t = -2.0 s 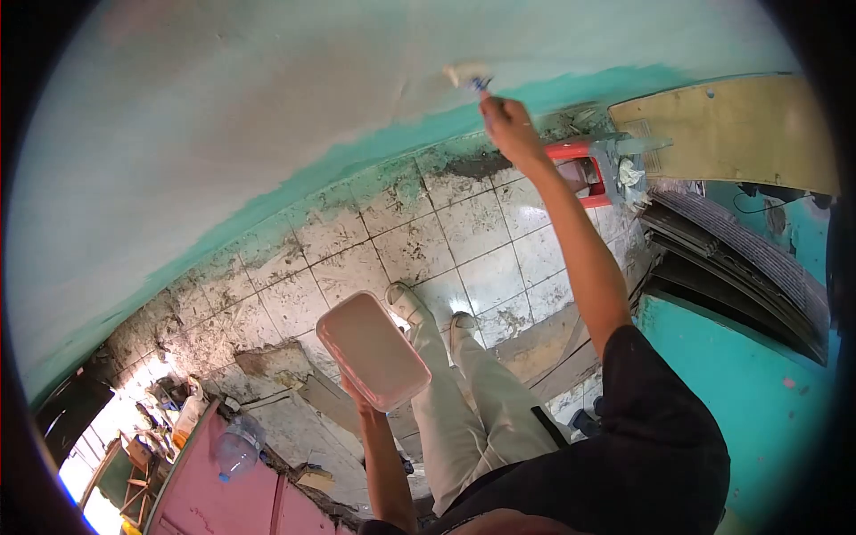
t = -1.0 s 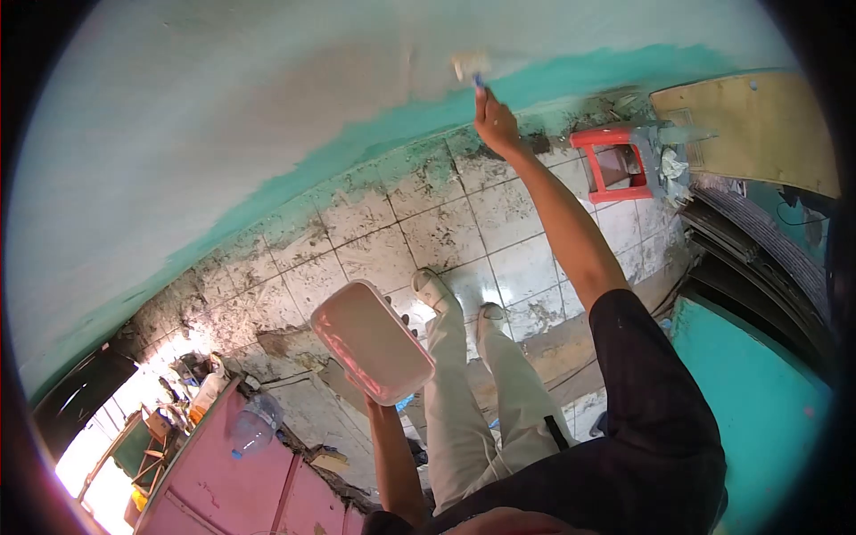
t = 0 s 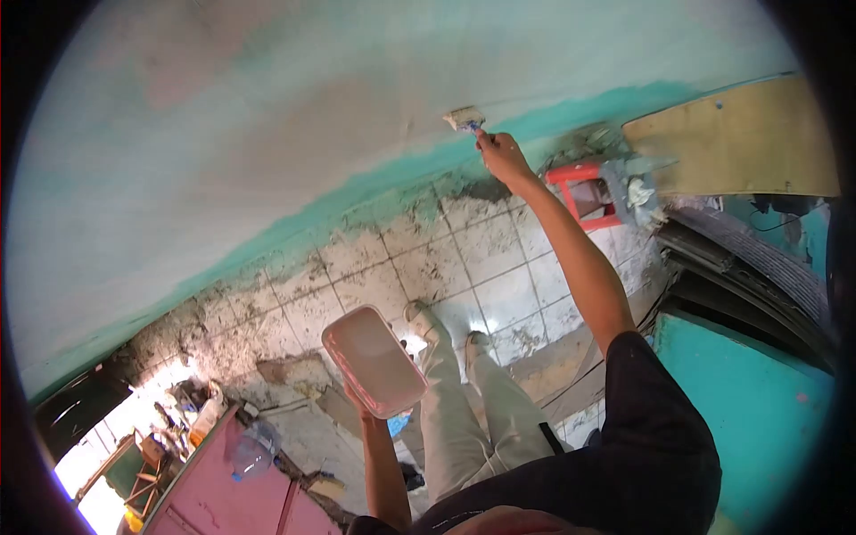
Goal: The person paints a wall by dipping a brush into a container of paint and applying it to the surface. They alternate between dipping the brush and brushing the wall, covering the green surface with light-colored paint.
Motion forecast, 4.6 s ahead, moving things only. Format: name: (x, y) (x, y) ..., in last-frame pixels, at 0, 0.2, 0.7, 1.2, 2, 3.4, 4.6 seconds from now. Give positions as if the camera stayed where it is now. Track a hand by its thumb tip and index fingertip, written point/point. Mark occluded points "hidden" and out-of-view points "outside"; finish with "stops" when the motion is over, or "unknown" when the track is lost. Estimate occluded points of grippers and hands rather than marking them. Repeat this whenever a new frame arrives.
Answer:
blue-handled paintbrush: (472, 127) (510, 72) (547, 6) hidden (708, 267) (392, 522) hidden
pink rectangular paint container: (373, 361) (376, 356) (356, 383) (362, 352) (510, 254) (346, 427) (317, 419)
left hand: (344, 368)/(361, 343) (343, 359)/(361, 336) (310, 397)/(348, 342) (306, 371)/(350, 288) (437, 205)/(490, 146) (259, 401)/(314, 377) (237, 415)/(299, 361)
right hand: (477, 131)/(481, 153) (518, 78)/(519, 108) (556, 40)/(545, 64) unknown

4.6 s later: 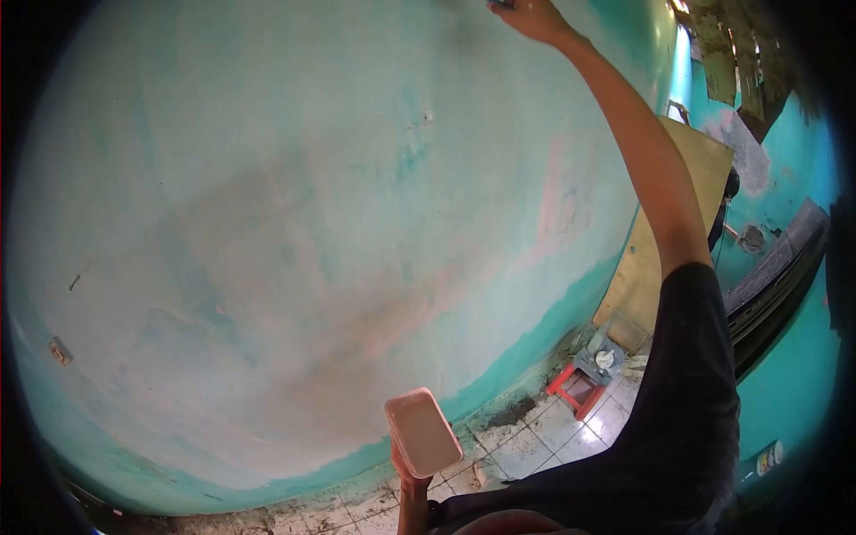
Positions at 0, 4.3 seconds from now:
pink rectangular paint container: (423, 432) (457, 395)
left hand: (396, 431)/(419, 412) (423, 393)/(450, 379)
right hand: (491, 10)/outside outside

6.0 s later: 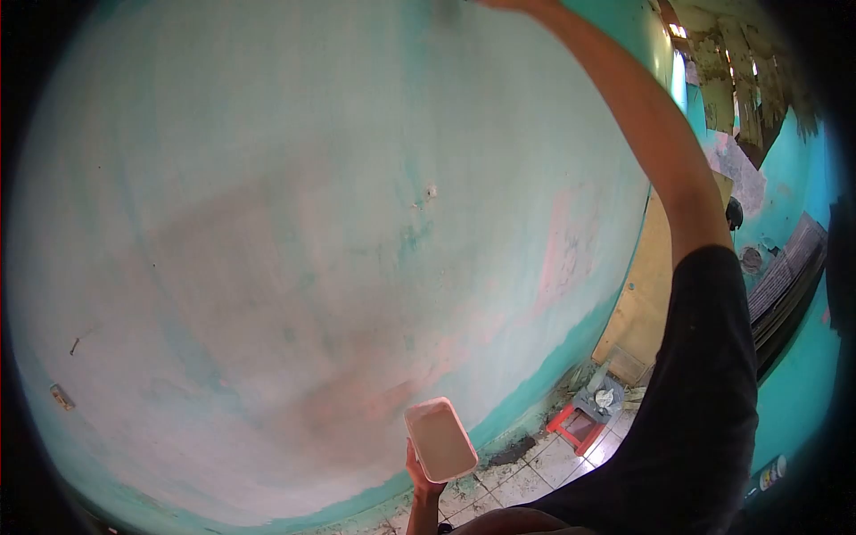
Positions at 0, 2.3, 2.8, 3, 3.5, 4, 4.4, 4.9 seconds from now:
blue-handled paintbrush: hidden hidden (486, 131) (459, 12) (459, 82) (476, 308) (463, 223) (508, 412)
pink rectangular paint container: (440, 440) hidden (450, 441) (448, 443) (429, 455) (425, 480) (430, 490) (481, 472)

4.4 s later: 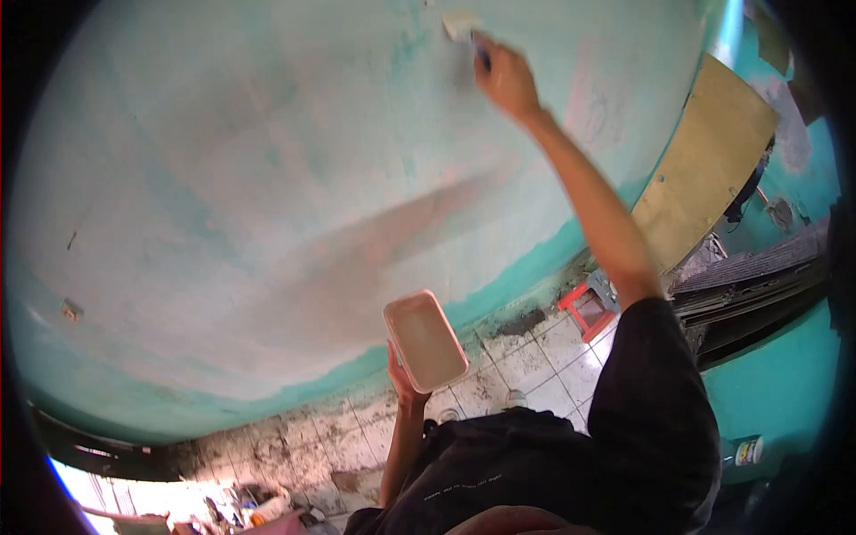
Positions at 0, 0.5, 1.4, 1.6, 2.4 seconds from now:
blue-handled paintbrush: (472, 37) (517, 258) (606, 332) (609, 326) outside
pink rectangular paint container: (425, 341) (482, 327) (573, 331) (559, 331) (474, 291)
left hand: (390, 342)/(419, 326) (447, 329)/(468, 313) (546, 318)/(567, 310) (530, 320)/(549, 310) (439, 287)/(466, 275)
right hand: (478, 62)/(477, 43) (531, 269)/(523, 260) (619, 336)/(617, 335) (620, 327)/(611, 337) outside

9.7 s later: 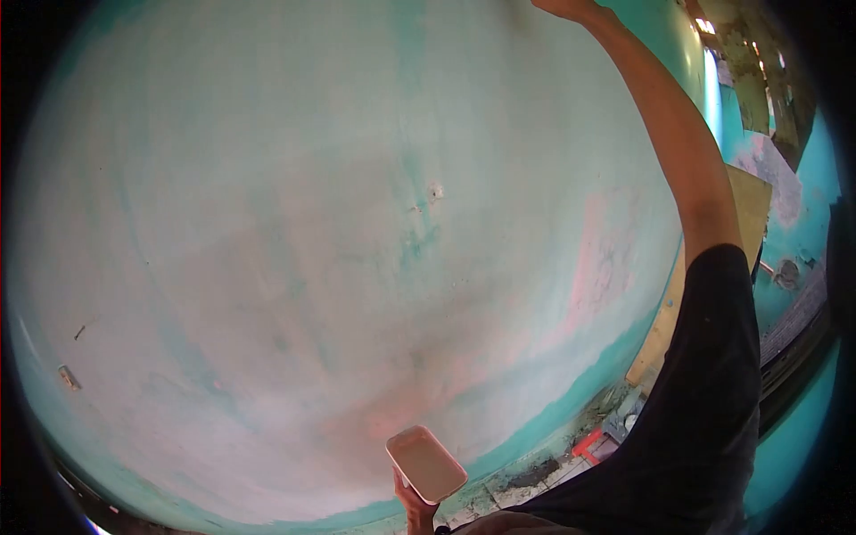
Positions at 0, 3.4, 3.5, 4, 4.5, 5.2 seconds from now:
blue-handled paintbrush: hidden hidden (451, 93) (464, 462) outside outside
pink rectangular paint container: (425, 465) (400, 490) (401, 495) (435, 528) outside outside
left hand: (390, 467)/(416, 451) (362, 486)/(393, 474) (364, 490)/(395, 478) (402, 525)/(432, 509) outside outside
right hand: outside (462, 45)/(473, 41) (467, 112)/(467, 102) (482, 475)/(472, 451) outside outside

